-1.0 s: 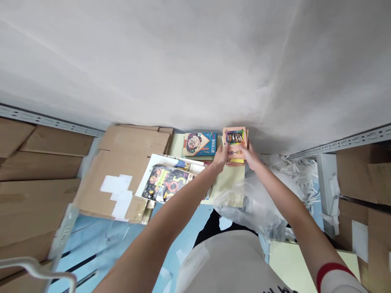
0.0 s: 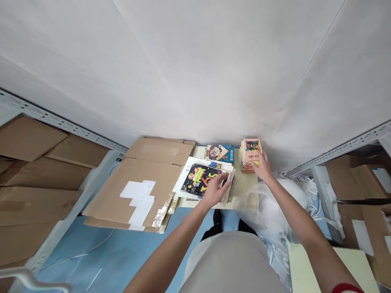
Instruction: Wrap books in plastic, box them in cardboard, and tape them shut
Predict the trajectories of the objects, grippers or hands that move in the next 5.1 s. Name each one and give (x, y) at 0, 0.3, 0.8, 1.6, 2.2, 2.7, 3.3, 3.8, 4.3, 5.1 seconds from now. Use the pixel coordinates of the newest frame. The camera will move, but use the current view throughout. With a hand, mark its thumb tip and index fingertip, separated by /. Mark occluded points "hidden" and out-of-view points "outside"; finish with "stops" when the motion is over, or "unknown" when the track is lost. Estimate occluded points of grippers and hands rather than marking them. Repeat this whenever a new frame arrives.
black 365 book: (205, 181) (206, 182) (215, 183) (222, 181) (254, 148) (254, 148) (254, 148) (254, 148) (254, 148) hidden
white book with city skyline cover: (191, 167) (191, 167) (192, 170) (197, 177) (203, 179) (207, 185) (263, 203) outside outside outside
left hand: (231, 180)/(229, 175) (182, 183)/(182, 176) (192, 194)/(191, 183) (189, 186)/(192, 180) (180, 183)/(179, 175) (183, 190)/(185, 182) (225, 235)/(227, 213) outside outside unknown
right hand: (251, 162)/(255, 150) (229, 191)/(231, 178) (223, 194)/(227, 186) (233, 189)/(237, 184) (244, 171)/(247, 171) (222, 195)/(228, 188) (262, 242)/(270, 231) outside outside outside

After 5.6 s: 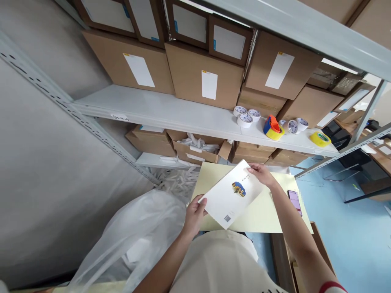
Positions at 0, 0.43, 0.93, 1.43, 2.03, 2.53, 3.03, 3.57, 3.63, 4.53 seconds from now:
white book with city skyline cover: (233, 194) (239, 186) (241, 191) (245, 191) (255, 187) (244, 191) (219, 196) (213, 196) (214, 194) (214, 180)
left hand: (207, 198)/(208, 196) (216, 201)/(217, 199) (220, 207)/(219, 205) (234, 208)/(235, 206) (246, 190)/(242, 188) (235, 194)/(231, 192) (205, 207)/(205, 198) (199, 207)/(199, 198) (200, 205)/(199, 196) (215, 185)/(214, 179)
right hand: (248, 171)/(246, 168) (263, 169)/(261, 167) (264, 171)/(261, 167) (264, 164)/(263, 165) (271, 166)/(268, 164) (262, 202)/(259, 187) (232, 201)/(233, 194) (223, 207)/(224, 197) (223, 205)/(224, 195) (237, 179)/(238, 172)

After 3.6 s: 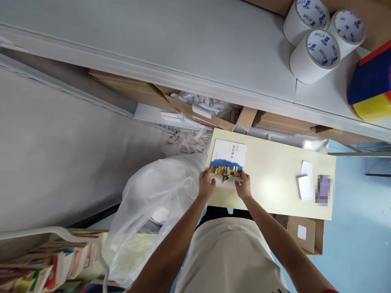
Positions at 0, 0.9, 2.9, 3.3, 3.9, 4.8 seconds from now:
white book with city skyline cover: (228, 164) (228, 154) stops
red and blue tape dispenser: (374, 84) (374, 84) (289, 181) (290, 182) stops
left hand: (212, 178)/(211, 168) (230, 166)/(229, 156) (288, 190)/(280, 183) (286, 191)/(278, 182) (214, 227)/(204, 215) (177, 241)/(176, 235)
right hand: (237, 181)/(239, 169) (262, 168)/(264, 158) (288, 192)/(294, 183) unknown

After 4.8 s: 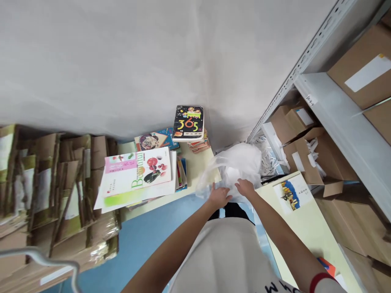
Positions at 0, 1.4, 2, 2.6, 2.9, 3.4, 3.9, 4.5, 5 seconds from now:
white book with city skyline cover: (293, 194) (293, 194) (293, 194) (293, 194) (293, 194) (293, 194) (293, 194) (293, 192) (320, 210)
translucent white plastic sheet: (233, 181) (228, 188) (235, 179) (271, 196) (298, 228) (289, 229) (274, 221) (276, 213) (276, 213)
left hand: (233, 196)/(232, 193) (225, 181)/(223, 179) (208, 164)/(212, 159) (247, 150)/(239, 147) (278, 177)/(278, 160) (283, 222)/(286, 209) (269, 227)/(269, 210) (280, 187)/(280, 183) (301, 197)/(302, 195)
right hand: (235, 184)/(236, 182) (237, 181)/(234, 181) (264, 168)/(263, 167) (330, 236)/(328, 239) (345, 270)/(339, 270) (307, 253)/(308, 244) (278, 248)/(288, 236) (290, 204)/(293, 203) (320, 226)/(322, 223)

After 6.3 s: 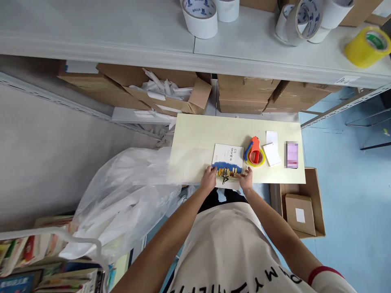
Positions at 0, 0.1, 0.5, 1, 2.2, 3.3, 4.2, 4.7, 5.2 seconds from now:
white book with city skyline cover: (227, 166) (227, 166) (226, 166) (232, 164) (208, 163) (214, 163) (205, 161) (201, 159) (193, 133)
translucent white plastic sheet: (195, 167) (195, 167) (197, 167) (205, 172) (201, 164) (209, 164) (204, 161) (201, 159) (193, 133)
right hand: (236, 174)/(245, 167) (236, 171)/(242, 167) (236, 171)/(240, 169) (241, 169)/(245, 163) (215, 186)/(214, 172) (216, 175)/(218, 163) (211, 175)/(217, 166) unknown

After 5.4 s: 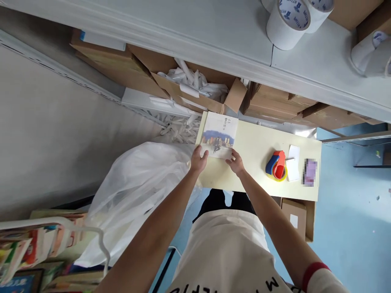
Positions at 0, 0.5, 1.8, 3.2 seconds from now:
left hand: (207, 150)/(202, 145) (217, 191)/(212, 186) outside outside
right hand: (226, 160)/(229, 148) (245, 190)/(245, 179) outside outside

